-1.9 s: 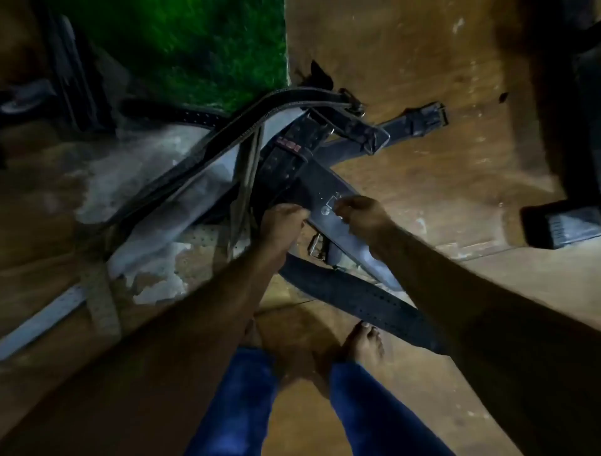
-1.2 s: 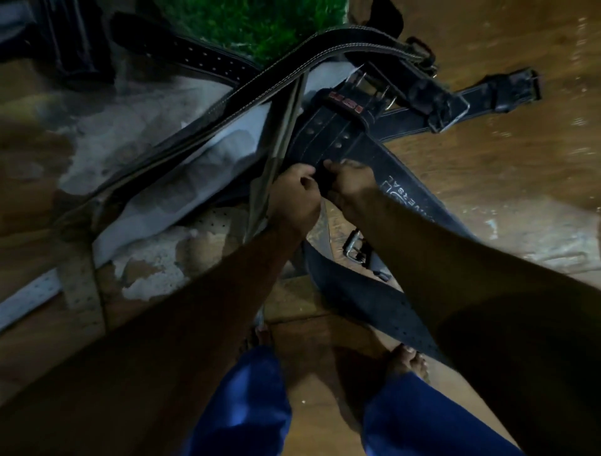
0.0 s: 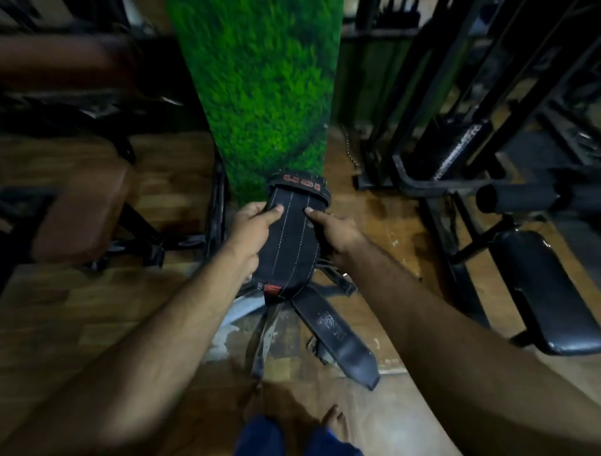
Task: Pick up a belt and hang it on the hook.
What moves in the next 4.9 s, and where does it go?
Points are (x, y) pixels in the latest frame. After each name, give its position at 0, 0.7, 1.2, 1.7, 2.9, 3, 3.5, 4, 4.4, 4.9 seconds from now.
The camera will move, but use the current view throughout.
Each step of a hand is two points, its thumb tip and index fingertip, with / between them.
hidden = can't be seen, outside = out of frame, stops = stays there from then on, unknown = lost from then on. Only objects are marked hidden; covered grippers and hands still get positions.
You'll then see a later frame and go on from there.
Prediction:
wide black belt with red USI logo: (286, 249) (254, 40) outside outside outside outside outside (208, 1) (168, 43) (183, 67)

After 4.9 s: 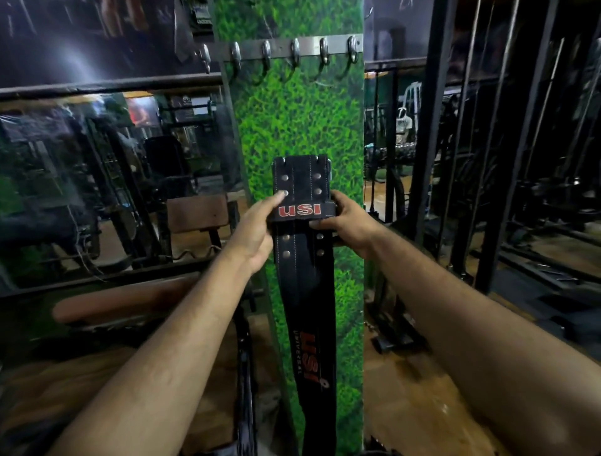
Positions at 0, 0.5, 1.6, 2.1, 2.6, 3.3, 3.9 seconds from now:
wide black belt with red USI logo: (308, 310) (338, 291) (350, 212) (354, 219) (345, 241) (331, 255) (341, 297)
left hand: (287, 199)/(292, 202) (321, 151)/(329, 165) (336, 58)/(342, 77) (347, 107)/(356, 110) (360, 185)/(360, 183) (348, 284)/(347, 285) (354, 356)/(347, 368)
right hand: (311, 228)/(312, 201) (351, 154)/(343, 166) (372, 66)/(367, 81) (385, 105)/(372, 124) (364, 190)/(362, 189) (355, 280)/(355, 278) (355, 360)/(361, 364)

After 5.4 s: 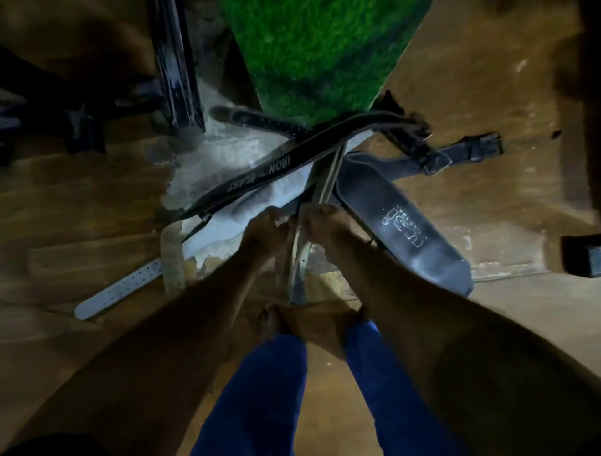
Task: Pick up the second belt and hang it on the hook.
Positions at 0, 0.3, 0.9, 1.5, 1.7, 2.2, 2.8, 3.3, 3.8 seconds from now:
plain black belt with white stitching: (246, 214) (245, 210) (254, 200) (247, 227) (224, 223) hidden hidden hidden hidden
left hand: (294, 216)/(283, 224) (290, 201)/(275, 194) (276, 206)/(269, 204) (257, 191)/(255, 195) (263, 168)/(256, 168) unknown
right hand: (308, 213)/(301, 218) (294, 204)/(294, 199) (291, 199)/(295, 193) (301, 177)/(322, 187) (286, 160)/(304, 170) unknown

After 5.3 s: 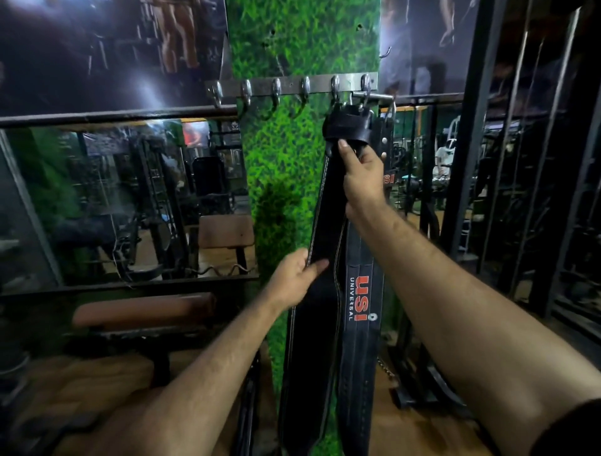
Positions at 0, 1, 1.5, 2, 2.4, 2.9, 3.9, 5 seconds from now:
plain black belt with white stitching: (315, 310) (329, 331) (309, 332) (294, 343) (277, 366) (256, 376) (332, 350) (333, 277)
left hand: (332, 258)/(322, 266) (302, 183)/(310, 187) (268, 176)/(277, 180) (247, 198)/(253, 200) (261, 230)/(264, 232) (256, 252)/(257, 245) (311, 193)/(322, 200) (324, 116)/(323, 124)
right hand: (339, 146)/(338, 150) (301, 255)/(300, 251) (273, 271)/(282, 269) (272, 339)/(286, 331) (279, 235)/(273, 243) (276, 240)/(279, 257) (327, 202)/(326, 201) (344, 120)/(340, 135)

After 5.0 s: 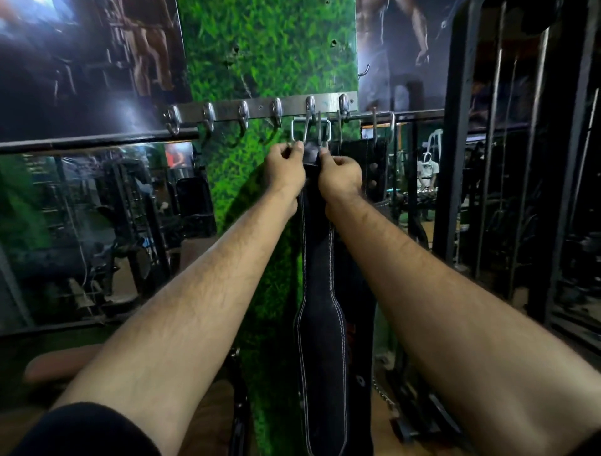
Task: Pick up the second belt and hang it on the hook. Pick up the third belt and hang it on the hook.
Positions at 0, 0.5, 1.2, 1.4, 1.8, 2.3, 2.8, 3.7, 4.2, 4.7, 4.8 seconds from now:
plain black belt with white stitching: (321, 315) (328, 327) (322, 333) (323, 336) (326, 385) (351, 416) outside stops
left hand: (299, 141)/(299, 149) (322, 213)/(324, 218) (324, 372)/(324, 370) (322, 406)/(317, 409) (331, 451)/outside outside outside outside outside outside outside
right hand: (322, 145)/(319, 161) (319, 230)/(318, 238) (319, 381)/(323, 367) (318, 407)/(324, 399) outside outside outside outside outside outside outside

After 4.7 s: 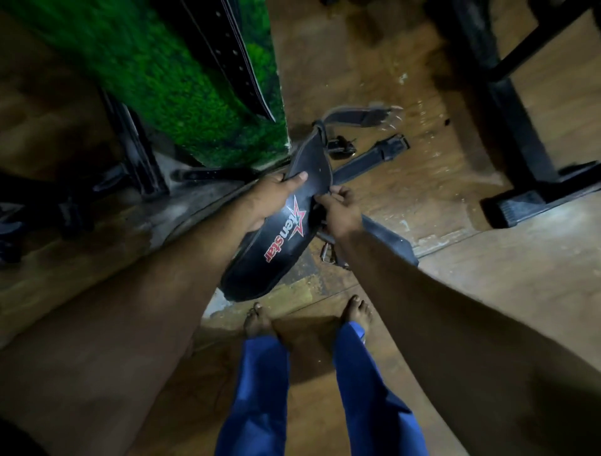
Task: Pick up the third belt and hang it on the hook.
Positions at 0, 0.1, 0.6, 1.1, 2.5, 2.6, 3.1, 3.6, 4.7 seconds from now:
left hand: (305, 175)/(308, 185) (310, 166)/(315, 176) outside unknown
right hand: (315, 199)/(326, 193) (325, 187)/(340, 181) outside unknown

